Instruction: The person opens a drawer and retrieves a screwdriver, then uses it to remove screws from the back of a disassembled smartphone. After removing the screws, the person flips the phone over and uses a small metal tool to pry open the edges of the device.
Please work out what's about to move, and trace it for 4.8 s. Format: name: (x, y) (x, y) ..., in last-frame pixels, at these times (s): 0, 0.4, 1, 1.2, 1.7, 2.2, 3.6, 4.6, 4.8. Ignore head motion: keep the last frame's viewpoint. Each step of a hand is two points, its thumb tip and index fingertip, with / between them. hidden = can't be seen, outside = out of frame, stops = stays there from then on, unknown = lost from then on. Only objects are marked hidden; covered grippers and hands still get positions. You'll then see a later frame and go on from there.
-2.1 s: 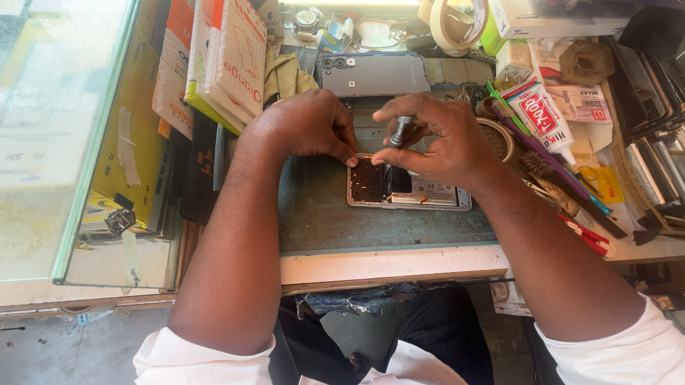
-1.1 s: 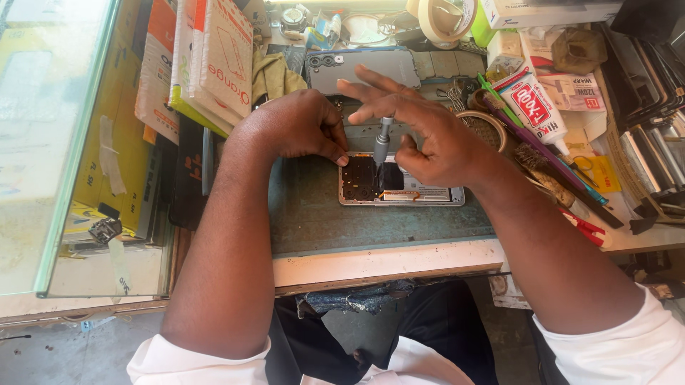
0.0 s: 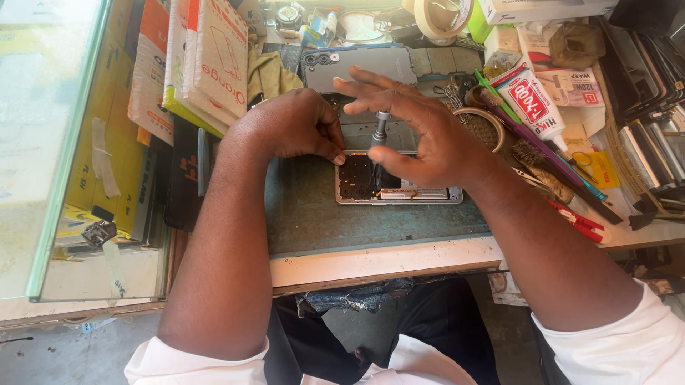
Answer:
gray precision screwdriver: (379, 141) (379, 144) (381, 139) (378, 134) (390, 113) (407, 91) (359, 137) (353, 139) (350, 146)
left hand: (339, 165)/(336, 148) (339, 165)/(336, 148) (339, 164)/(337, 147) (341, 164)/(341, 144) (357, 169)/(363, 149) (364, 175)/(367, 166) (337, 159)/(332, 142) (338, 157)/(330, 136) (338, 156)/(331, 125)
right hand: (384, 151)/(353, 115) (408, 140)/(355, 119) (378, 148)/(355, 111) (374, 148)/(352, 83) (391, 130)/(380, 52) (402, 105)/(411, 29) (353, 150)/(344, 95) (344, 148)/(331, 102) (347, 168)/(327, 126)

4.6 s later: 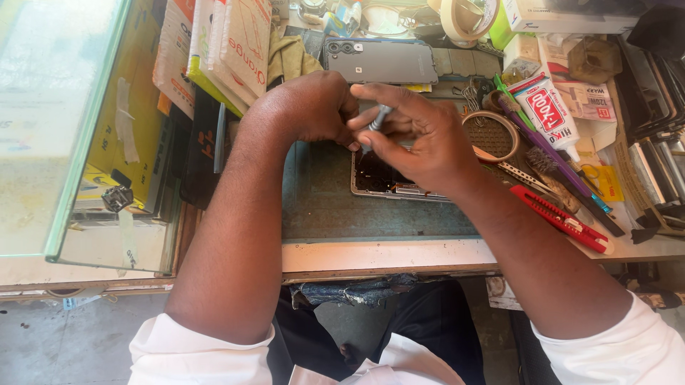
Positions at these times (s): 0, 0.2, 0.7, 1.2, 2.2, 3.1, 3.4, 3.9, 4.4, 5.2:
gray precision screwdriver: (372, 129) (371, 136) (375, 134) (373, 133) (375, 127) (377, 129) (375, 130) (380, 121) (419, 79) (381, 126)
left hand: (350, 149)/(343, 128) (350, 148)/(345, 116) (348, 148)/(349, 132) (349, 148)/(342, 128) (347, 150)/(350, 136) (349, 150)/(352, 135) (348, 151)/(349, 136) (348, 151)/(344, 128) (368, 132)/(369, 124) (346, 154)/(354, 134)
right hand: (362, 138)/(355, 90) (364, 158)/(351, 113) (358, 143)/(356, 91) (362, 146)/(351, 84) (370, 145)/(356, 92) (369, 153)/(360, 93) (351, 161)/(354, 88) (384, 138)/(376, 64) (411, 92)/(440, 31) (372, 142)/(374, 80)

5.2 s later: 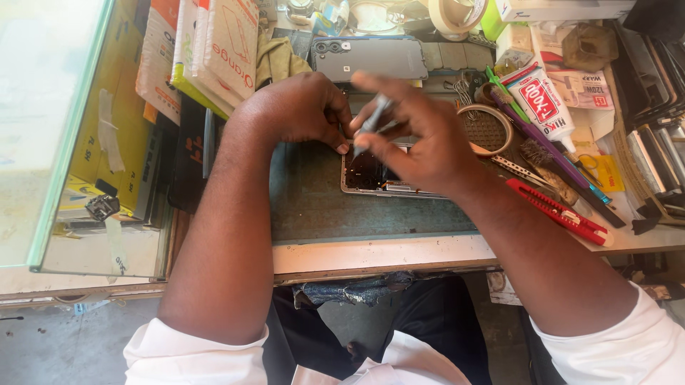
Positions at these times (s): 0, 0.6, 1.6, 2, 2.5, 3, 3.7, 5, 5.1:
gray precision screwdriver: (369, 123) (360, 133) (356, 135) (359, 133) (355, 134) (356, 135) (360, 132) (366, 123) (362, 129)
right hand: (361, 140)/(360, 78) (350, 149)/(345, 95) (384, 139)/(339, 100) (357, 143)/(339, 106) (361, 143)/(336, 109) (386, 133)/(333, 108) (348, 153)/(341, 95) (365, 136)/(355, 71) (364, 143)/(348, 82)

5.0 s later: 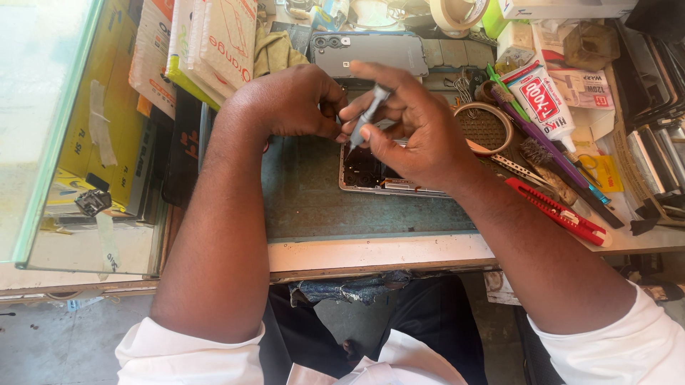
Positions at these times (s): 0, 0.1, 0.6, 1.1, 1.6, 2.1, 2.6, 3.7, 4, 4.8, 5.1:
gray precision screwdriver: (365, 119) (360, 125) (361, 126) (362, 128) (389, 89) (424, 59) (371, 120) (350, 156) (349, 161) (353, 149) (354, 149)
left hand: (340, 143)/(336, 122) (338, 144)/(333, 122) (334, 145)/(332, 124) (336, 146)/(334, 124) (345, 142)/(355, 125) (366, 118)/(371, 112) (339, 146)/(339, 129) (334, 130)/(342, 122) (337, 137)/(340, 119) (344, 148)/(344, 124) (343, 148)/(339, 119)
right hand: (364, 132)/(355, 66) (363, 139)/(347, 77) (361, 139)/(343, 79) (364, 140)/(346, 79) (382, 99)/(398, 39) (415, 64)/(449, 14) (364, 130)/(364, 73) (338, 171)/(326, 126) (341, 177)/(322, 134) (386, 143)/(332, 116) (383, 147)/(329, 118)

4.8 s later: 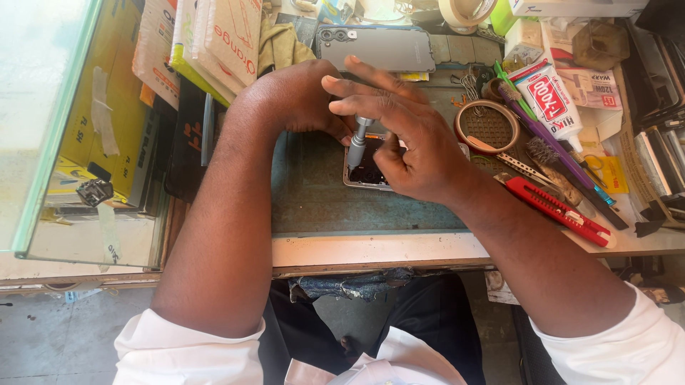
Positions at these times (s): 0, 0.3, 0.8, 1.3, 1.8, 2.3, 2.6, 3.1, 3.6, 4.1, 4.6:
gray precision screwdriver: (358, 143) (358, 143) (358, 144) (360, 139) (369, 119) (360, 134) (395, 86) (426, 56) (415, 69) (367, 141) (370, 148)
left hand: (347, 143)/(348, 119) (346, 144)/(343, 114) (346, 144)/(342, 116) (345, 144)/(348, 119) (339, 140)/(339, 121) (334, 129)/(337, 115) (350, 134)/(362, 120) (369, 116)/(369, 106) (359, 122)/(352, 110) (345, 145)/(342, 117) (347, 147)/(342, 122)
right hand: (391, 138)/(338, 109) (388, 142)/(334, 111) (377, 147)/(341, 113) (354, 161)/(342, 105) (371, 139)/(359, 64) (366, 149)/(347, 87) (391, 99)/(406, 28) (416, 66)/(448, 13) (402, 82)/(429, 22) (361, 158)/(351, 102) (355, 174)/(356, 121)

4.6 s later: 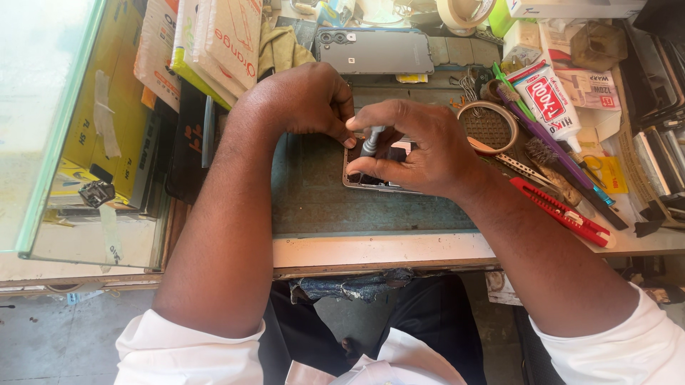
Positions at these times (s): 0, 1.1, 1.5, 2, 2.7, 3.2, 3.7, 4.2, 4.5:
gray precision screwdriver: (368, 149) (363, 150) (363, 144) (365, 147) (365, 146) (363, 140) (363, 139) (378, 115) (411, 71)
left hand: (346, 148)/(341, 123) (346, 143)/(336, 114) (349, 146)/(342, 112) (349, 147)/(342, 108) (349, 147)/(342, 113) (343, 142)/(343, 121) (336, 130)/(341, 116) (345, 136)/(352, 119) (366, 135)/(368, 120)
right hand: (354, 174)/(354, 121) (384, 148)/(337, 120) (376, 146)/(344, 109) (399, 144)/(347, 116) (402, 136)/(350, 111) (357, 160)/(343, 101) (372, 157)/(345, 94) (378, 134)/(373, 62) (398, 88)/(426, 21)

